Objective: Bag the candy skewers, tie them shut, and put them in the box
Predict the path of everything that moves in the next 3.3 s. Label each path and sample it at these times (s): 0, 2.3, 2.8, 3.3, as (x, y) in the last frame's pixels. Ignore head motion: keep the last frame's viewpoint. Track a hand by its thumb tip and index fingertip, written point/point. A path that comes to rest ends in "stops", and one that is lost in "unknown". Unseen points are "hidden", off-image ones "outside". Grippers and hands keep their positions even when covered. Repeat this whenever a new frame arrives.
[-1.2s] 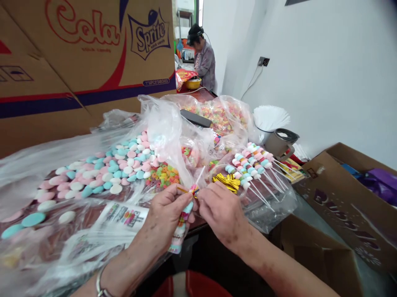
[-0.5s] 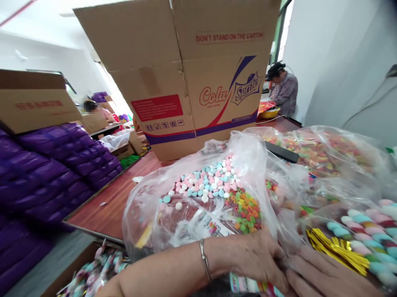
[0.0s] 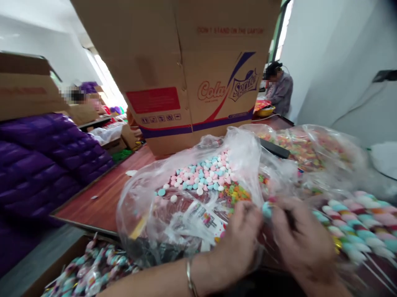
printed clear candy bag: (206, 221) (211, 222) (211, 220) (214, 204)
left hand: (256, 209)/(264, 213) (217, 211)/(215, 219) (218, 210)/(213, 217) (220, 199)/(213, 209)

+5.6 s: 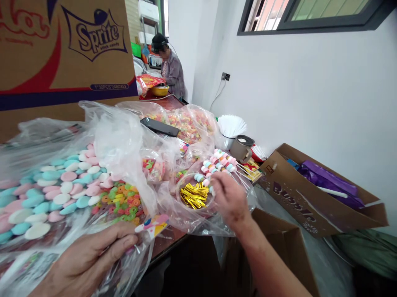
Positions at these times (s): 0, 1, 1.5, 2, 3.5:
printed clear candy bag: (135, 235) (101, 257) (98, 275) outside outside
pastel marshmallow skewer: (208, 180) (181, 208) (171, 227) (159, 247) (153, 267)
left hand: (135, 237)/(139, 240) (121, 247)/(115, 265) (125, 256)/(116, 271) outside outside/(157, 277)
right hand: (215, 182)/(209, 183) (218, 204)/(208, 202) (211, 211)/(201, 212) (197, 215)/(192, 222) (196, 228)/(199, 240)

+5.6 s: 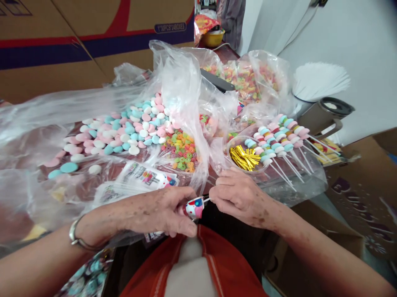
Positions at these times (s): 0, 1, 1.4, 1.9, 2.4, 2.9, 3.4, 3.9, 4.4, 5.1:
printed clear candy bag: hidden (171, 222) (175, 216) (183, 200) (175, 217) (170, 211) (181, 202) (191, 193) (186, 191) (197, 190)
pastel marshmallow skewer: (181, 214) (174, 221) (175, 217) (183, 201) (176, 216) (171, 210) (181, 201) (191, 193) (186, 191) (197, 190)
right hand: (213, 197)/(220, 206) (202, 203)/(210, 209) (212, 174)/(201, 163) (194, 180)/(197, 183) (201, 188)/(197, 193) (209, 194)/(197, 184) (210, 194)/(220, 206) (238, 152)/(236, 155) (248, 144)/(238, 145) (209, 161)/(207, 162)

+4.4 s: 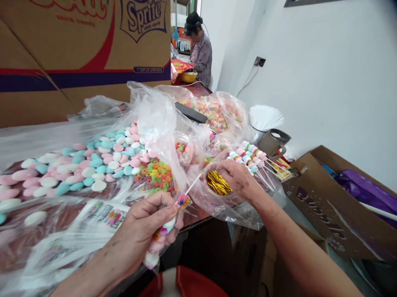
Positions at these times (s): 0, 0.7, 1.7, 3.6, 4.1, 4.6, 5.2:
printed clear candy bag: (163, 233) (174, 229) (167, 235) hidden hidden hidden hidden
pastel marshmallow skewer: (163, 233) (174, 230) (167, 233) hidden hidden hidden hidden
printed clear candy bag: (107, 216) (107, 216) (107, 216) (107, 216) (107, 216) (107, 216) (117, 222)
left hand: (181, 204)/(173, 218) (187, 203)/(183, 214) unknown
right hand: (223, 171)/(215, 172) (186, 196)/(185, 196) (185, 215)/(179, 213) (141, 220)/(136, 227) (144, 216)/(137, 211) (139, 210)/(137, 213) (135, 208)/(142, 217)

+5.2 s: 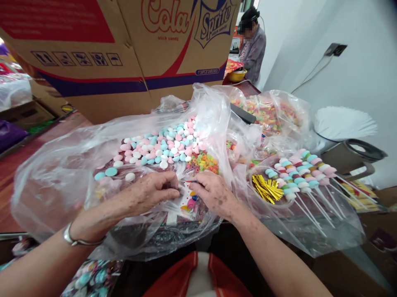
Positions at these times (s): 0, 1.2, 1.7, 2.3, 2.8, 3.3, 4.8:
printed clear candy bag: (177, 192) (185, 193) (187, 191) (186, 196) (182, 200) (182, 210) (180, 228)
pastel marshmallow skewer: hidden hidden (308, 169) (303, 170) (242, 193) (242, 204) (223, 213)
left hand: (180, 192)/(176, 195) (195, 195)/(190, 209) (188, 199)/(189, 199) (197, 199)/(192, 207) (199, 203)/(195, 211) (200, 210)/(190, 215) (208, 231)/(201, 226)
right hand: (191, 185)/(195, 194) (204, 194)/(205, 188) (327, 186)/(317, 183) (340, 202)/(333, 193) (292, 204)/(281, 197) (290, 206)/(279, 203) (265, 208)/(259, 216)

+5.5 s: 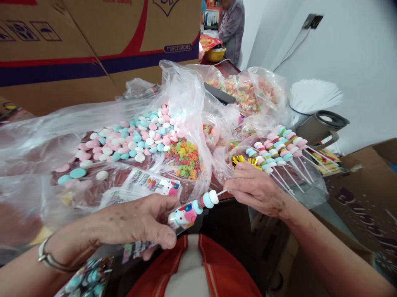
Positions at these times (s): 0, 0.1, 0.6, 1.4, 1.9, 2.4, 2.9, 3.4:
printed clear candy bag: (146, 241) (145, 239) (145, 236) (167, 237) (160, 239) (175, 229) (177, 231) (183, 209)
pastel marshmallow skewer: (194, 209) (192, 212) (191, 211) (179, 226) (182, 225) (173, 231) (175, 234) (182, 213)
left hand: (179, 246)/(182, 232) (176, 251)/(176, 237) (174, 252)/(175, 237) (200, 249)/(199, 227) (193, 256)/(195, 233) (207, 225)/(206, 214) (195, 186)/(196, 211) (191, 185)/(186, 197)
right hand: (232, 188)/(229, 196) (231, 189)/(226, 194) (231, 189)/(228, 195) (212, 198)/(218, 208) (217, 194)/(222, 205) (201, 200)/(200, 201) (196, 192)/(185, 169) (190, 189)/(193, 191)

